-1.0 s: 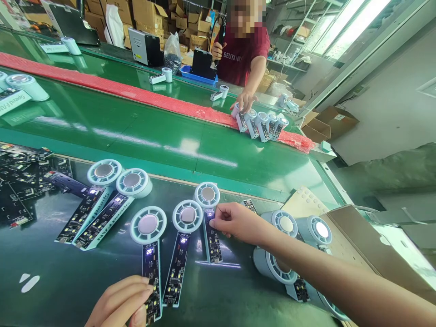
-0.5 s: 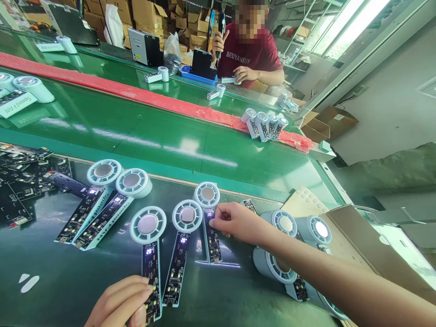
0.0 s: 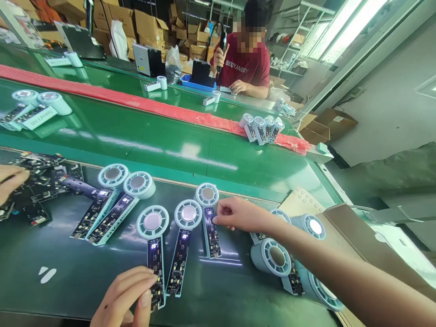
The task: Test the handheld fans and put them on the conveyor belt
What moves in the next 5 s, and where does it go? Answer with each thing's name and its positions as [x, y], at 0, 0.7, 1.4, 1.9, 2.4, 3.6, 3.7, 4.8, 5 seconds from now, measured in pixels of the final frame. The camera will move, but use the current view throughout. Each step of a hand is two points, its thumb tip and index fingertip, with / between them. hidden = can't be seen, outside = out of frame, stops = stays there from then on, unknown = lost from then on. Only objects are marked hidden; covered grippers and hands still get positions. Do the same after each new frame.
light blue handheld fan: [210, 216] [238, 249] [261, 301] [233, 274] [227, 265] stops
left hand: [141, 291]/[151, 285] [213, 299]/[204, 253] [260, 305]/[259, 284] [240, 293]/[243, 293] [234, 277]/[237, 278] [235, 281]/[238, 285] stops
right hand: [215, 218]/[223, 218] [262, 231]/[234, 208] [304, 297]/[291, 270] [268, 321]/[262, 320] [257, 310]/[249, 307] [256, 303]/[248, 298] stops

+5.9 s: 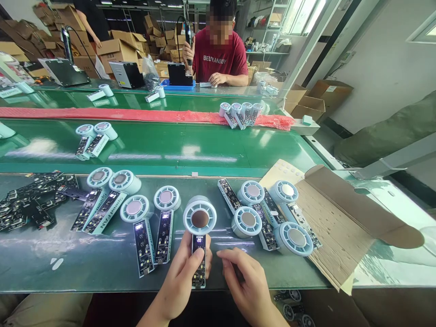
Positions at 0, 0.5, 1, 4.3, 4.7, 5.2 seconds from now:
light blue handheld fan: [199, 237] [199, 237] [198, 237] [96, 267] [116, 279] [115, 298]
pair of light blue handheld fans: [95, 139] [95, 139] [95, 139] [150, 195] [188, 265] [194, 251]
left hand: [201, 247]/[207, 250] [201, 246]/[207, 249] [201, 245]/[208, 249] [99, 280]/[117, 274] [118, 292]/[135, 279] [122, 308]/[136, 298]
right hand: [227, 261]/[218, 258] [227, 261]/[218, 258] [227, 263]/[218, 259] [187, 207]/[198, 208] [224, 281]/[216, 272] [209, 270]/[209, 262]

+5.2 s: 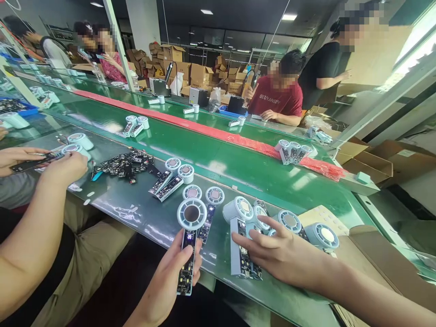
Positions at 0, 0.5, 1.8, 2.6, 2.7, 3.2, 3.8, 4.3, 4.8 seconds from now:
light blue handheld fan: [190, 235] [195, 232] [199, 225] [200, 226] [201, 227] [204, 230] [206, 233] stops
pair of light blue handheld fans: [247, 232] [235, 225] stops
left hand: [194, 243]/[201, 242] [199, 239]/[205, 241] [203, 231]/[208, 234] [201, 233]/[211, 234] [202, 234]/[211, 234] [208, 238]/[216, 238] [208, 240]/[216, 242] stops
right hand: [251, 253]/[248, 251] [236, 244]/[228, 242] [248, 253]/[240, 248] stops

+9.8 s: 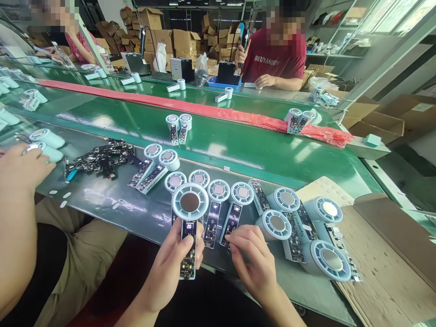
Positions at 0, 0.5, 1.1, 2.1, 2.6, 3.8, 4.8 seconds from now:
light blue handheld fan: [189, 223] [192, 222] [188, 223] [188, 222] [178, 207] [151, 197] [98, 205]
pair of light blue handheld fans: [178, 128] [178, 128] [178, 128] [178, 128] [178, 128] [204, 135] [214, 107]
left hand: [192, 234]/[200, 233] [194, 231]/[203, 231] [189, 233]/[200, 235] [191, 231]/[201, 232] [181, 215]/[190, 219] [154, 201]/[160, 202] [111, 212]/[110, 210]
right hand: [235, 245]/[227, 241] [235, 246]/[227, 241] [234, 246]/[226, 242] [233, 246]/[225, 241] [282, 219]/[272, 215] [204, 146]/[211, 144] [214, 116]/[217, 121]

